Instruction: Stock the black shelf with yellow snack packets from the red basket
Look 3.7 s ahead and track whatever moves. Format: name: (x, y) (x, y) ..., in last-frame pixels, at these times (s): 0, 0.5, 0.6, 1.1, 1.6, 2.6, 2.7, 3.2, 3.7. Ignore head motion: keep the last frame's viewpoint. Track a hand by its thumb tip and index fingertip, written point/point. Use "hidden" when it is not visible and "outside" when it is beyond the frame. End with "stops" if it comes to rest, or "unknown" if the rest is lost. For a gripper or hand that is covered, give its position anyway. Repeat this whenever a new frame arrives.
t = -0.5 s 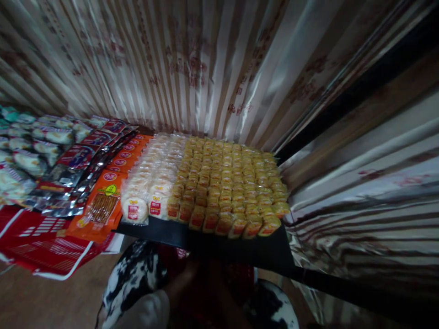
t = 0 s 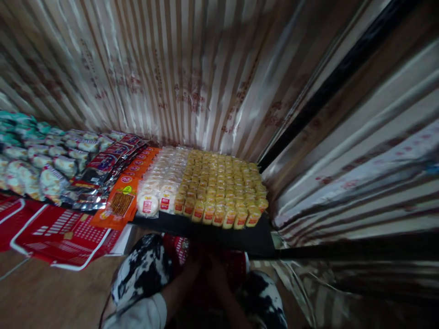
yellow snack packet: hidden (207, 267) (207, 266) (216, 259) (241, 255) (271, 204) (272, 203) (267, 212) (266, 211)
left hand: (208, 252)/(207, 250) (205, 268)/(207, 264) (205, 267)/(208, 263) (213, 265)/(211, 255) (237, 265)/(232, 255) (274, 212)/(276, 201) (276, 209)/(278, 199) (268, 214)/(272, 210) (273, 215)/(273, 212)
right hand: (206, 260)/(201, 251) (210, 271)/(217, 253) (212, 272)/(217, 254) (227, 268)/(228, 259) (247, 267)/(250, 252) (278, 247)/(290, 230) (277, 247)/(287, 229) (267, 242)/(273, 225) (263, 237)/(264, 219)

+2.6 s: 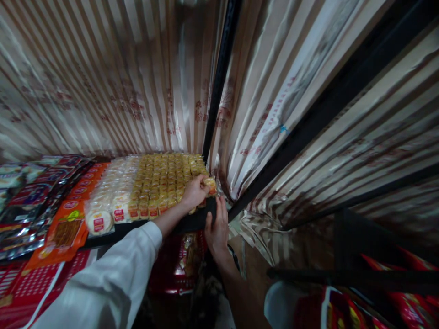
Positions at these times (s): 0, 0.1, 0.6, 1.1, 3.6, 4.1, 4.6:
yellow snack packet: (209, 183) (210, 181) (211, 190) (210, 189) (209, 193) stops
left hand: (208, 187)/(209, 179) (209, 185)/(210, 177) (208, 191)/(211, 187) (210, 190)/(212, 188) (175, 248)/(176, 244) (172, 252)/(171, 248) (166, 258)/(168, 245)
right hand: (211, 213)/(217, 197) (211, 213)/(216, 197) (210, 213)/(213, 199) (210, 211)/(209, 196) (177, 245)/(173, 248) (176, 256)/(180, 247) (178, 261)/(179, 246)

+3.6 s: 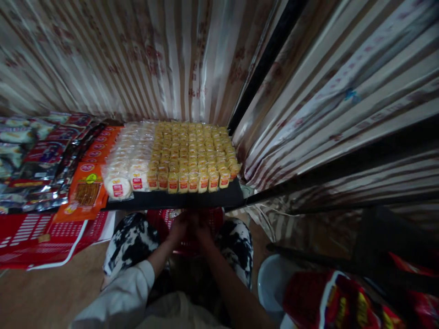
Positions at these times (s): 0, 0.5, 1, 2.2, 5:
yellow snack packet: hidden (196, 224) (196, 230) (224, 205) hidden
left hand: (192, 220)/(192, 216) (193, 226)/(191, 221) (192, 233)/(192, 220) (223, 207)/(222, 191) unknown
right hand: (194, 217)/(189, 219) (197, 230)/(199, 221) (205, 238)/(201, 222) (229, 212)/(228, 200) (228, 199)/(226, 185)

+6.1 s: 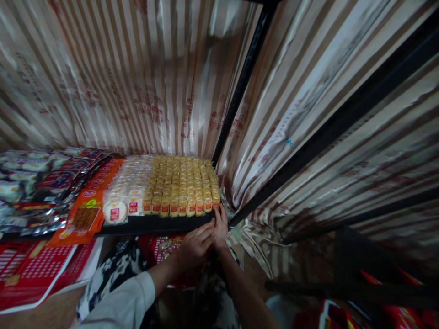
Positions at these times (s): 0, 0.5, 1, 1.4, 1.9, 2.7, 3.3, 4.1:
left hand: (211, 246)/(217, 236) (169, 268)/(178, 265) (146, 226)/(151, 210) (144, 231)/(149, 217) (82, 247)/(90, 230) outside outside outside
right hand: (216, 220)/(214, 206) (202, 236)/(199, 225) (176, 231)/(174, 217) (177, 230)/(174, 217) (136, 246)/(141, 236) outside outside outside

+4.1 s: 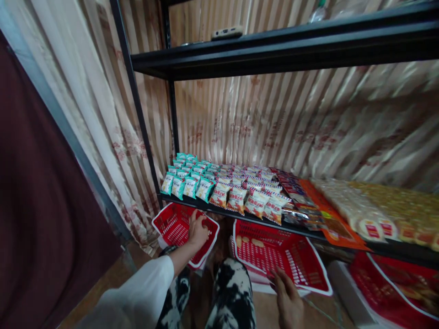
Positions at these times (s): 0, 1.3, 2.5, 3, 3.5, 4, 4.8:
left hand: (202, 228)/(206, 218) (187, 187)/(184, 178) (192, 191)/(192, 181) (192, 190)/(192, 181) (204, 199)/(205, 191) stops
right hand: (275, 273)/(274, 269) (190, 177)/(190, 175) (198, 172)/(196, 172) (198, 171)/(196, 170) (209, 180)/(209, 178) (212, 172)/(211, 172) (208, 173)/(208, 173)

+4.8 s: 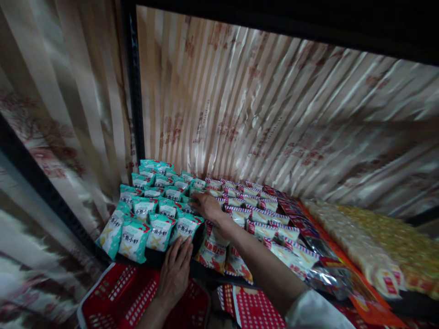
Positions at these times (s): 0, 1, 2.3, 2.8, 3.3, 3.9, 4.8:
teal snack bag: (185, 228) (186, 227) (186, 233) (183, 232) (184, 230) (181, 238) (184, 223)
red and white snack bag: (213, 248) (213, 248) (215, 241) (208, 242) stops
left hand: (184, 260)/(193, 246) (185, 261)/(196, 245) (213, 288)/(223, 271) (188, 261)/(192, 244) (186, 259)/(190, 243) (149, 259)/(139, 242) (140, 230)/(124, 218)
right hand: (191, 203)/(192, 201) (201, 189)/(198, 188) (228, 238)/(224, 231) (220, 235)/(216, 229) (217, 234)/(212, 227) (213, 250)/(209, 231) (159, 244)/(150, 229)

